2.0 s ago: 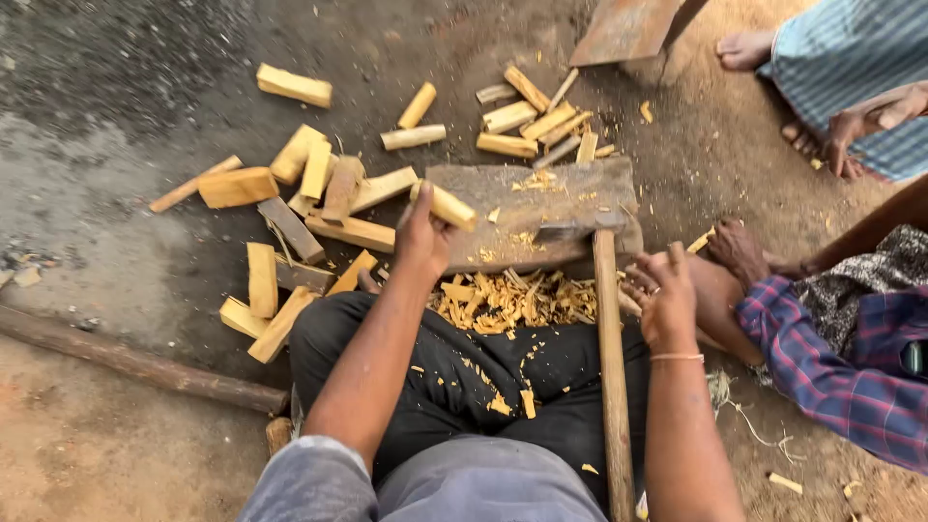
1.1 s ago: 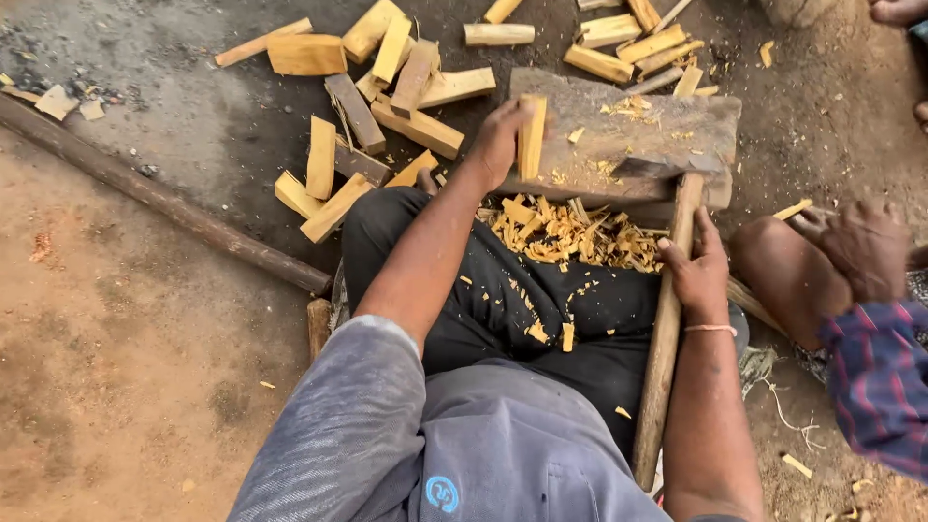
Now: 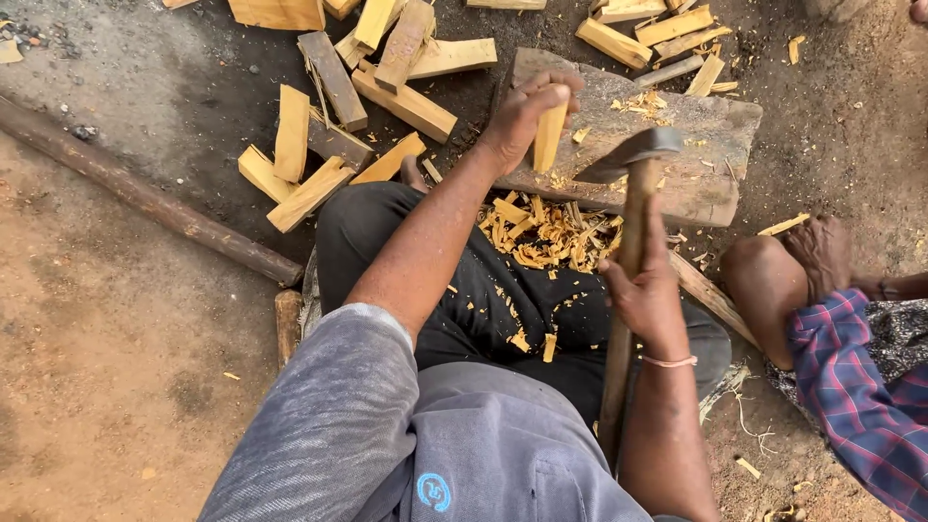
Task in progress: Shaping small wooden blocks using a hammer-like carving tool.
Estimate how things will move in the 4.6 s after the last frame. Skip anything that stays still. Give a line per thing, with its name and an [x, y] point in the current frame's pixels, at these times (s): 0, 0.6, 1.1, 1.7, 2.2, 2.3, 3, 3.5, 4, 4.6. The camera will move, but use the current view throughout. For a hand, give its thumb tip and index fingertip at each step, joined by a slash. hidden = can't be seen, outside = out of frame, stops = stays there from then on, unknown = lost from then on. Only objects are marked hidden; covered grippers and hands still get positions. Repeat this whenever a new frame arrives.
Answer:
small yellow wooden block: [550, 132] [567, 134] [568, 144] stops
wooden-handled adze: [629, 268] [619, 269] [620, 265] [658, 234] [669, 228] [692, 224] [636, 245] [649, 241] [681, 226] [703, 228]
left hand: [567, 97]/[577, 88] [589, 80]/[600, 103] [594, 95]/[590, 110] [588, 102]/[592, 122] [586, 110]/[588, 123] stops
right hand: [603, 266]/[657, 195] [594, 262]/[641, 192] [594, 265]/[640, 189] [626, 246]/[683, 159] [636, 240]/[699, 149] [652, 242]/[738, 152] [607, 256]/[650, 170] [616, 249]/[673, 163] [644, 240]/[716, 150] [659, 238]/[750, 150]

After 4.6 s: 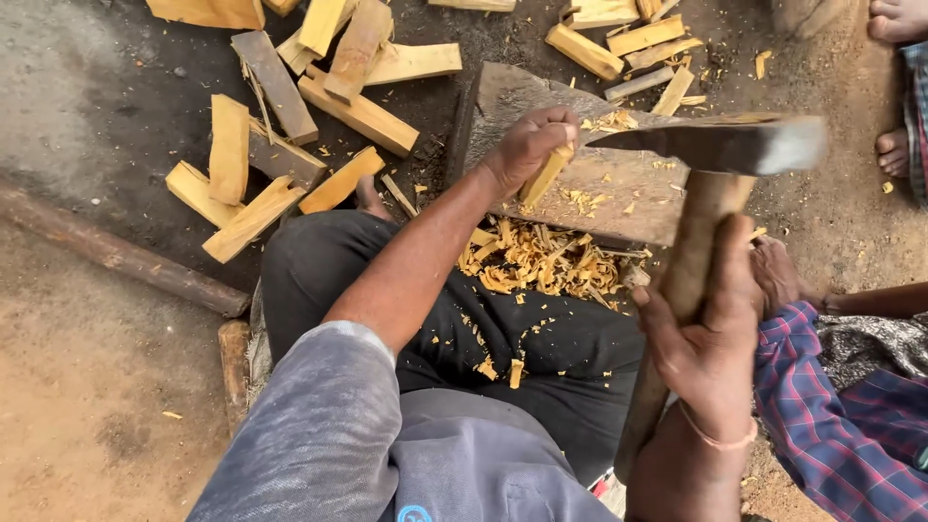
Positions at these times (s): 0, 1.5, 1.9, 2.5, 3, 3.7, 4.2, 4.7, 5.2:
wooden-handled adze: [687, 283] [596, 292] [602, 286] [613, 287] [612, 291] [593, 304] [630, 317] stops
left hand: [571, 133]/[570, 144] [567, 131]/[565, 141] [568, 132]/[567, 145] [564, 124]/[571, 144] [558, 120]/[563, 135] [551, 106]/[556, 121] [584, 125]/[585, 151] [585, 117]/[587, 146] [572, 89]/[582, 119]
right hand: [643, 289]/[740, 211] [570, 299]/[605, 222] [583, 294]/[620, 218] [590, 299]/[628, 224] [589, 300]/[628, 226] [562, 287]/[609, 223] outside unknown

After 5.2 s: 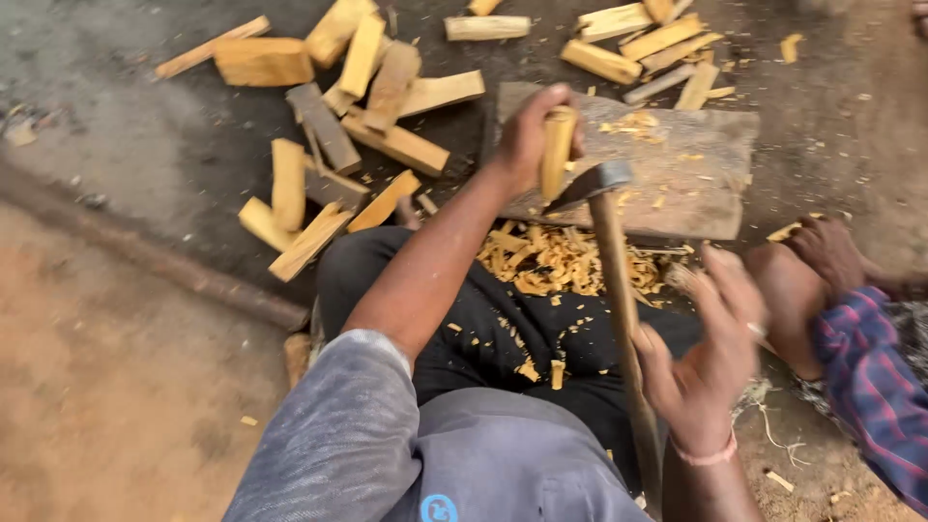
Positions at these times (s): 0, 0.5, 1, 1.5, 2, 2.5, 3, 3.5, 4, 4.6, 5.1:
small yellow wooden block: [555, 152] [547, 168] [544, 171] [539, 175] [546, 181] [546, 175] stops
wooden-handled adze: [621, 302] [642, 282] [667, 255] [675, 251] [710, 259] [703, 253] [670, 247] [620, 261] [594, 282] [690, 254] [686, 250]
left hand: [561, 84]/[576, 111] [565, 123]/[572, 140] [561, 132]/[566, 146] [557, 132]/[560, 148] [564, 138]/[567, 150] [564, 132]/[569, 146] [565, 127]/[570, 142] [561, 123]/[564, 137] [562, 124]/[564, 141] [561, 123]/[573, 136] [564, 137]/[573, 147]
right hand: [636, 331]/[706, 280] [620, 293]/[659, 209] [629, 276]/[694, 185] [635, 271]/[708, 183] [664, 284]/[763, 197] [648, 282]/[736, 200] [632, 273]/[702, 197] [608, 275]/[654, 195] [588, 287]/[612, 211] [651, 271]/[730, 188] [649, 269]/[727, 184]

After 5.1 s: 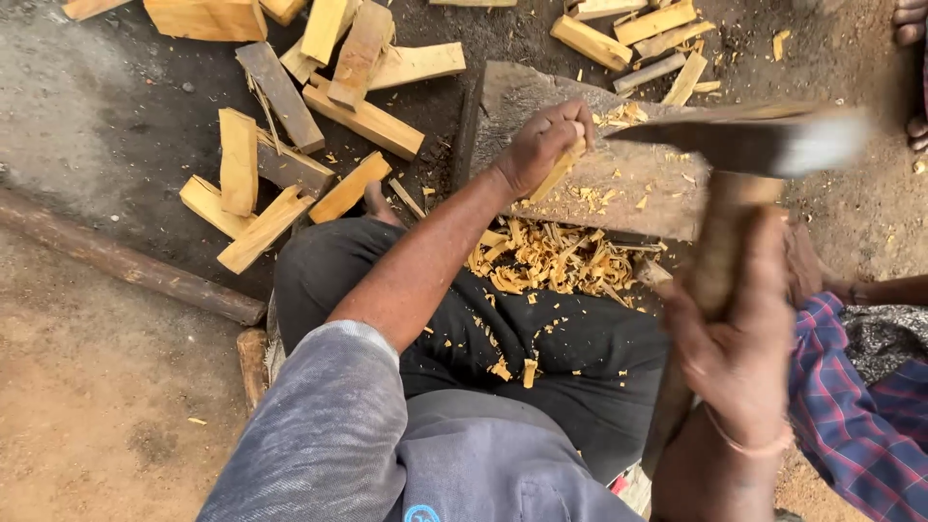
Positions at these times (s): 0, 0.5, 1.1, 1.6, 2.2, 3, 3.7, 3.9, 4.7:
small yellow wooden block: [558, 167] [554, 170] [562, 157] [551, 157] [551, 164] [547, 153] [544, 144] [538, 150] [550, 173]
wooden-handled adze: [710, 276] [647, 278] [649, 268] [658, 269] [618, 288] [654, 286] [611, 290] [604, 295] [643, 284]
left hand: [576, 133]/[583, 143] [576, 127]/[581, 137] [576, 119]/[581, 130] [574, 113]/[577, 124] [572, 119]/[576, 131] [561, 100]/[567, 114] [558, 67]/[574, 110] [551, 77]/[556, 115] [587, 117]/[578, 142]
right hand: [664, 287]/[760, 210] [629, 277]/[684, 196] [620, 275]/[672, 193] [622, 277]/[683, 196] [595, 289]/[630, 211] [617, 285]/[673, 208] [586, 284]/[621, 209] [578, 289]/[615, 215] [627, 279]/[698, 195]

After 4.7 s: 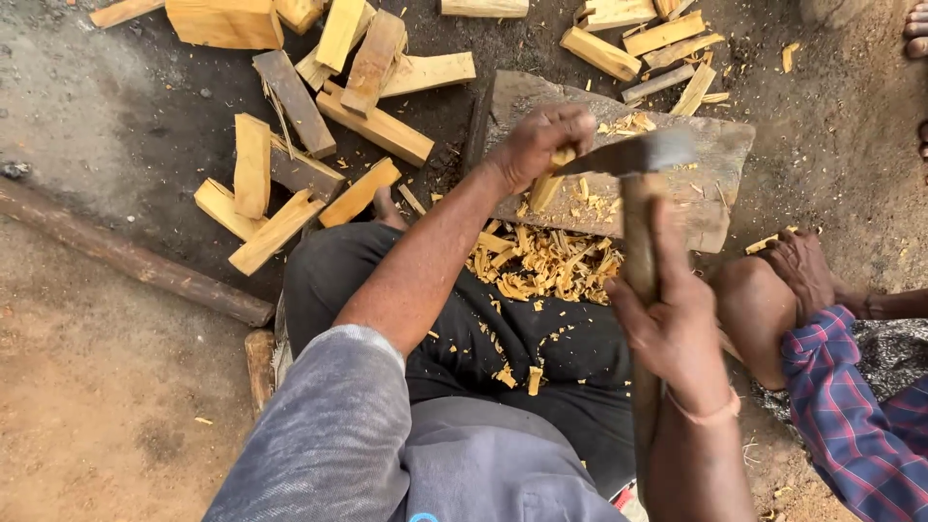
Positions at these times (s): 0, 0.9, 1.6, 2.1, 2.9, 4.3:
small yellow wooden block: [551, 178] [547, 171] [550, 176] [545, 173] [549, 167] [558, 161]
wooden-handled adze: [642, 287] [642, 278] [727, 287] [702, 287] [669, 283] [615, 306]
left hand: [587, 123]/[578, 148] [591, 119]/[578, 141] [593, 120]/[581, 144] [590, 119]/[578, 140] [585, 108]/[582, 124] [589, 120]/[570, 120]
right hand: [627, 283]/[696, 198] [627, 278]/[702, 194] [660, 299]/[752, 227] [644, 302]/[714, 232] [630, 295]/[688, 217] [585, 289]/[633, 221]

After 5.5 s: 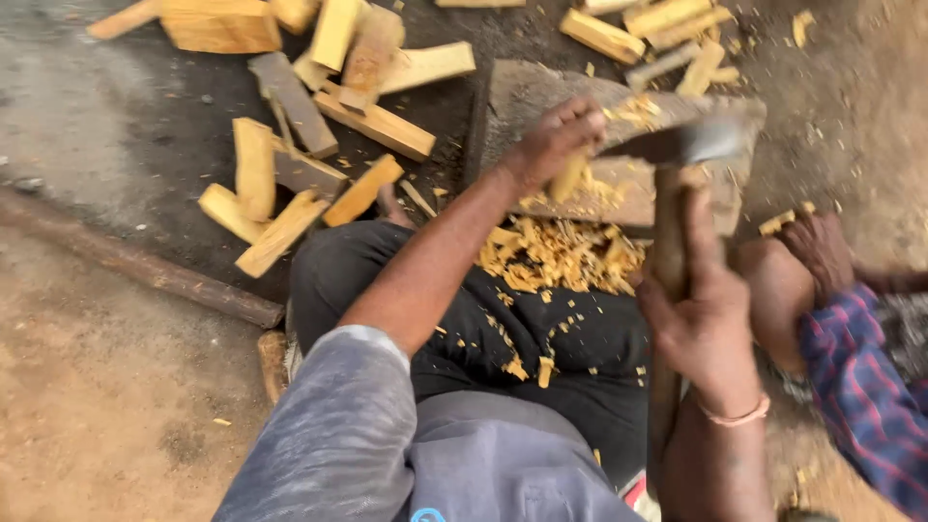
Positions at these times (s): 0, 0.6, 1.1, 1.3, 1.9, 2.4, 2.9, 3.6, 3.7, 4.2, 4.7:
small yellow wooden block: [570, 168] [564, 157] [562, 165] [559, 171] [554, 170] [556, 169] [556, 172] [559, 159] [549, 162] [554, 171] [552, 174]
wooden-handled adze: [668, 278] [625, 300] [623, 302] [653, 297] [705, 291] [663, 289] [685, 297] [634, 301] [625, 300] [651, 284] [640, 278]
left hand: [597, 121]/[594, 132] [565, 77]/[588, 124] [582, 95]/[587, 136] [593, 115]/[585, 148] [592, 110]/[589, 136] [592, 107]/[584, 135] [595, 118]/[579, 137] [565, 77]/[582, 120] [569, 92]/[573, 126] [591, 120]/[580, 143] [591, 119]/[580, 141]
right hand: [638, 277]/[693, 188] [602, 283]/[643, 209] [601, 291]/[641, 215] [625, 291]/[677, 207] [659, 299]/[745, 212] [626, 290]/[686, 210] [636, 295]/[707, 211] [605, 289]/[650, 213] [605, 287]/[644, 211] [623, 281]/[687, 194] [614, 275]/[676, 190]

